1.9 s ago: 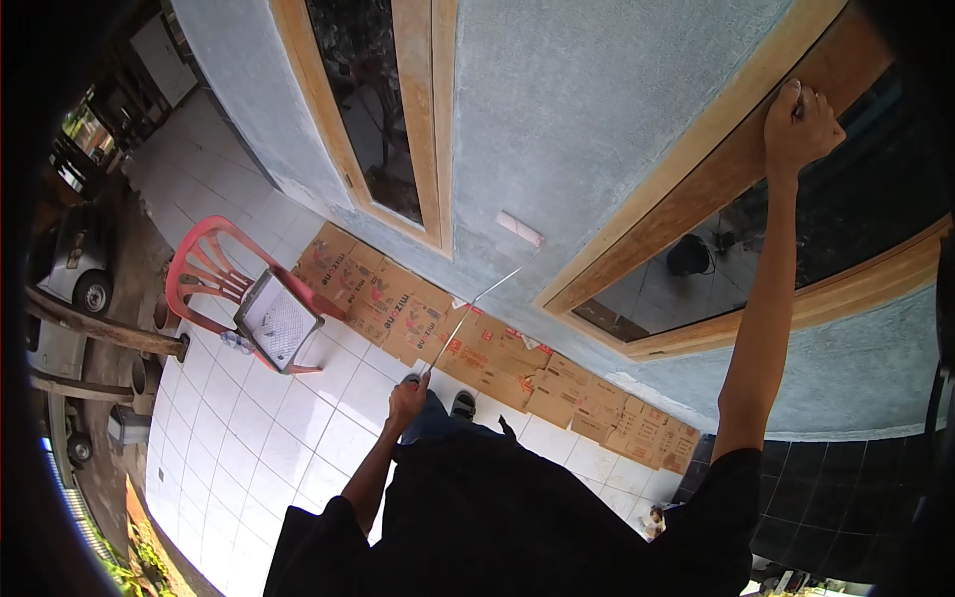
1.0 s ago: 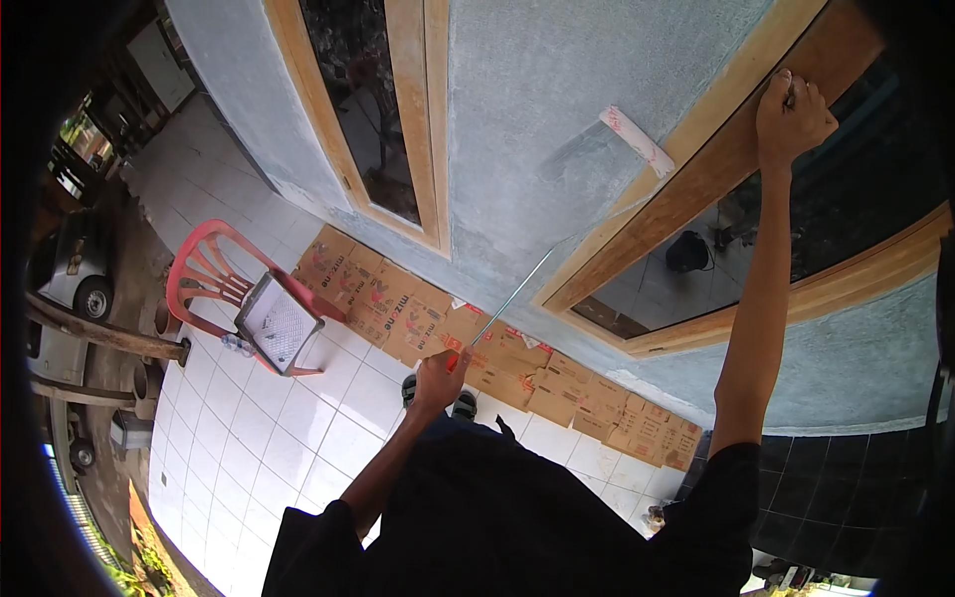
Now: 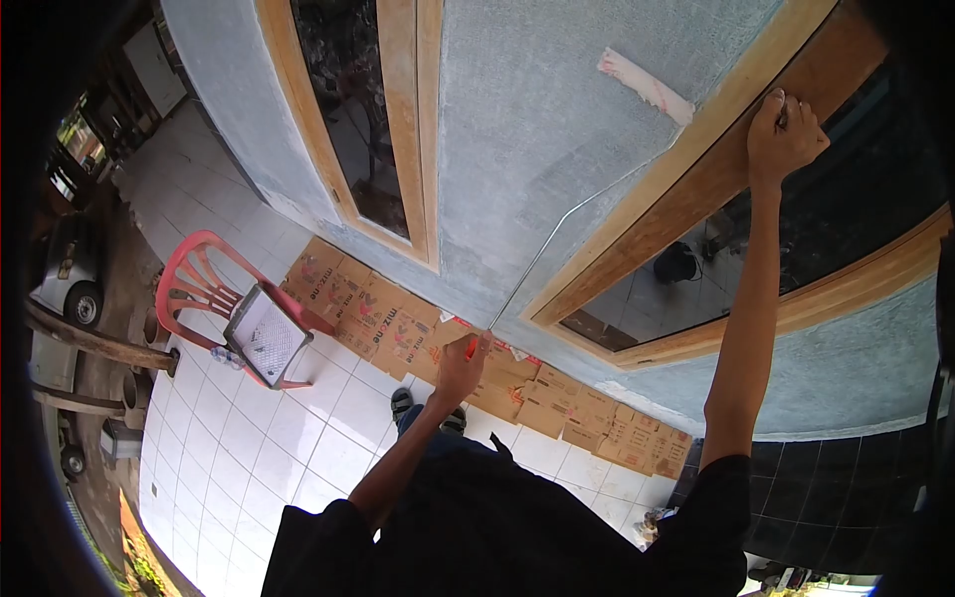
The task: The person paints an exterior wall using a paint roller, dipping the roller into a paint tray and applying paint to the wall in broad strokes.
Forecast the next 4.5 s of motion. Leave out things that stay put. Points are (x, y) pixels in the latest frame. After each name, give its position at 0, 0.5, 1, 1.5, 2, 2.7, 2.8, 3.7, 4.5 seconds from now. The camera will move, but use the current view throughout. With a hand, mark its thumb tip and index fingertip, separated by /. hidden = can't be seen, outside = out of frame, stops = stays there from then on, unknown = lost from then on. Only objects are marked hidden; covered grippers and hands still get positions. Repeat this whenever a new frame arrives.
long paint roller with orange handle: (546, 243) (465, 331) (540, 248) (468, 346) (517, 249) (485, 292) (498, 260) (540, 57) hidden
left hand: (484, 338)/(478, 358) (419, 398)/(411, 419) (471, 341)/(461, 361) (436, 402)/(428, 422) (464, 337)/(461, 357) (442, 368)/(440, 385) (455, 341)/(455, 359) (463, 202)/(467, 252) outside/(485, 43)

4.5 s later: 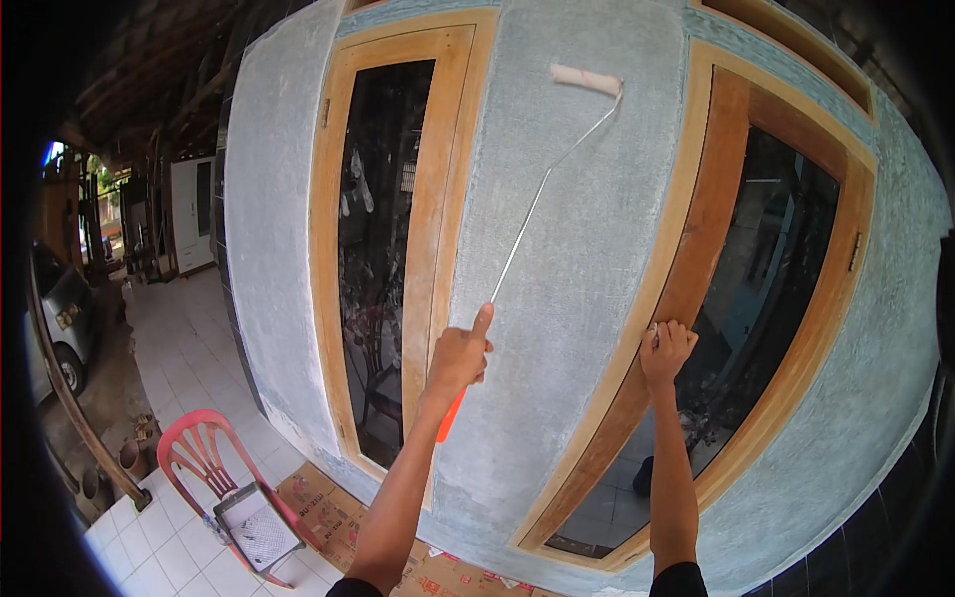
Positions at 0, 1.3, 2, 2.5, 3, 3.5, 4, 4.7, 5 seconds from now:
long paint roller with orange handle: (527, 219) (507, 99) (492, 77) (485, 66) (461, 134) (455, 94) (517, 34) (591, 48) (569, 120)
left hand: (490, 303)/(483, 353) (489, 144)/(485, 192) (478, 116)/(474, 161) (469, 103)/(465, 150) (435, 185)/(426, 234) (429, 133)/(416, 182) (501, 62)/(490, 107) (575, 82)/(567, 127) (542, 169)/(528, 224)

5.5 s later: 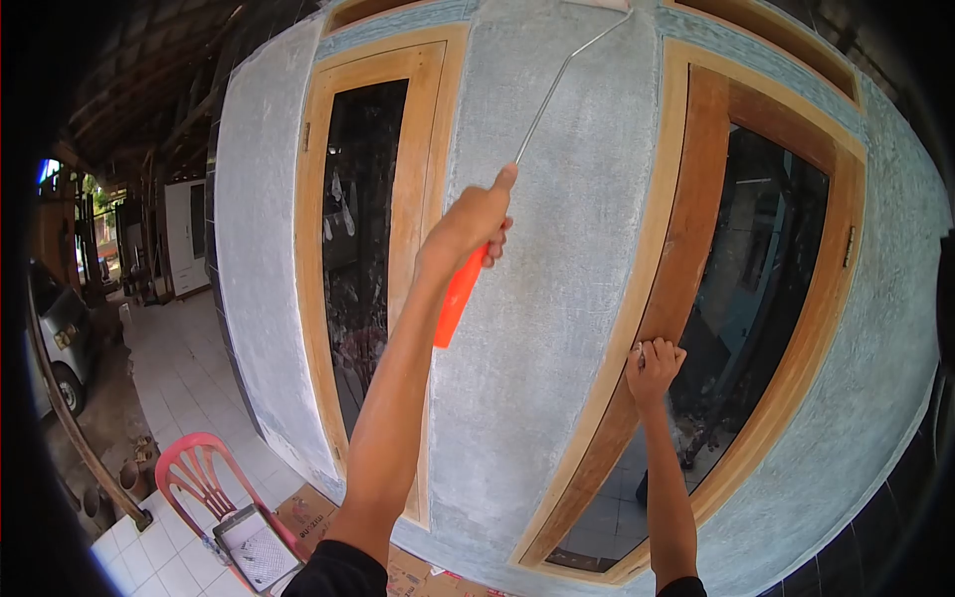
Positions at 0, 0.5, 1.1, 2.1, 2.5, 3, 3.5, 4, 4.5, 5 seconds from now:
long paint roller with orange handle: (537, 116) (509, 189) (470, 315) (463, 378) (443, 540) (439, 575) (443, 577) (436, 573) (436, 563) (438, 559)
left hand: (518, 167)/(502, 227) (482, 261)/(476, 320) (437, 402)/(437, 443) (439, 447)/(439, 480) (417, 587)/outside outside outside (418, 596)/outside (414, 596)/outside (417, 584)/outside

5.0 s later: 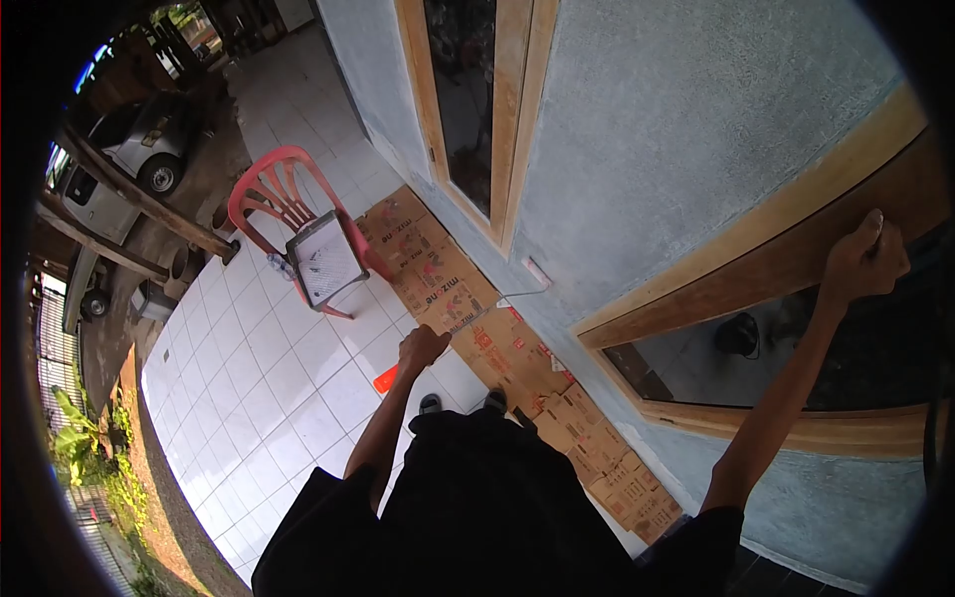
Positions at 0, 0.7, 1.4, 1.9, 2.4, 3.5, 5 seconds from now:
long paint roller with orange handle: (485, 310) (472, 287) (452, 278) (456, 283) (449, 276) (449, 264) (427, 266)
left hand: (448, 335)/(434, 351) (434, 304)/(420, 319) (418, 298)/(401, 316) (425, 300)/(409, 316) (414, 294)/(397, 311) (403, 294)/(383, 318) (375, 303)/(354, 331)
right hand: (873, 209)/(873, 215) (873, 215)/(871, 218) (879, 227)/(880, 230) (877, 222)/(880, 228) (877, 231)/(880, 236) (873, 221)/(874, 229) (877, 225)/(876, 227)

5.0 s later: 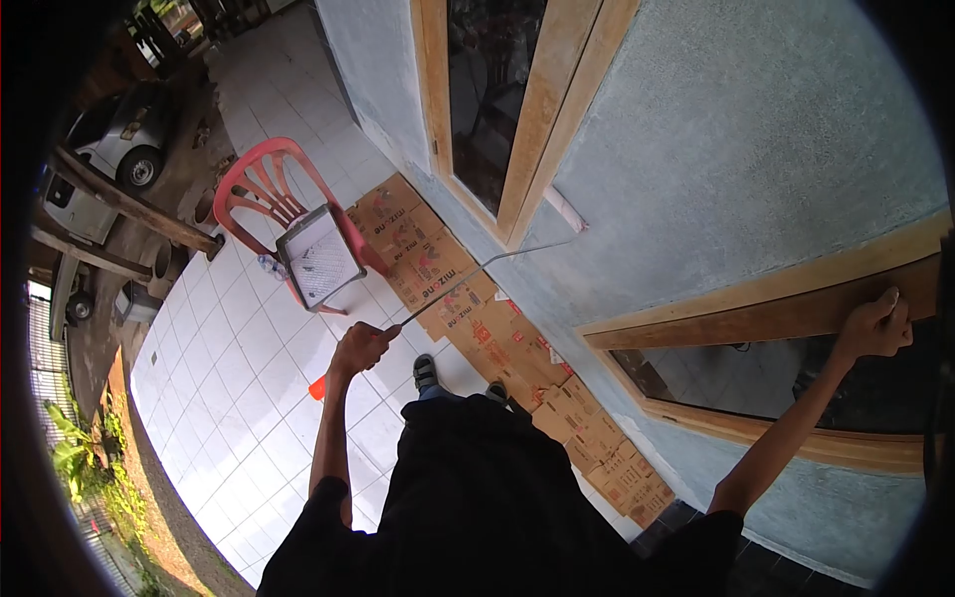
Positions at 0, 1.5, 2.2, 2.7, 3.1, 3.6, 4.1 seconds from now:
long paint roller with orange handle: (452, 287) (487, 313) (501, 322) (513, 329) (523, 338) (511, 356) (504, 346)
left hand: (397, 329)/(376, 359) (455, 337)/(440, 345) (462, 346)/(444, 359) (478, 355)/(463, 366) (495, 360)/(481, 374) (463, 408)/(448, 420) (452, 398)/(442, 426)
right hand: (893, 291)/(891, 290) (890, 285)/(890, 288) (892, 284)/(891, 286) (892, 284)/(889, 288) (892, 287)/(889, 287) (886, 291)/(884, 288) (685, 317)/(681, 321)

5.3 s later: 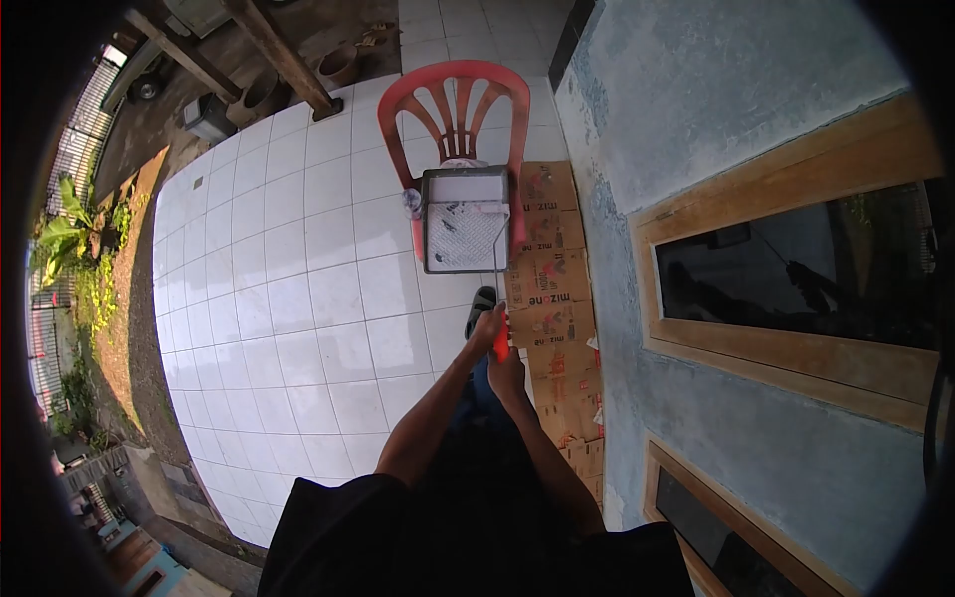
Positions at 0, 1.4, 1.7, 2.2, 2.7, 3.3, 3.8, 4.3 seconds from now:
long paint roller with orange handle: (495, 275) (462, 238) (464, 240) (457, 253) (452, 256) (449, 243) (450, 234) (446, 219)
left hand: (500, 299)/(506, 319) (402, 116)/(396, 81) stops
right hand: (489, 348)/(502, 350) (456, 300)/(468, 306) (459, 307)/(470, 312) (448, 319)/(459, 325) (439, 323)/(451, 330) (432, 304)/(446, 313) (438, 294)/(449, 304) (437, 269)/(448, 282)

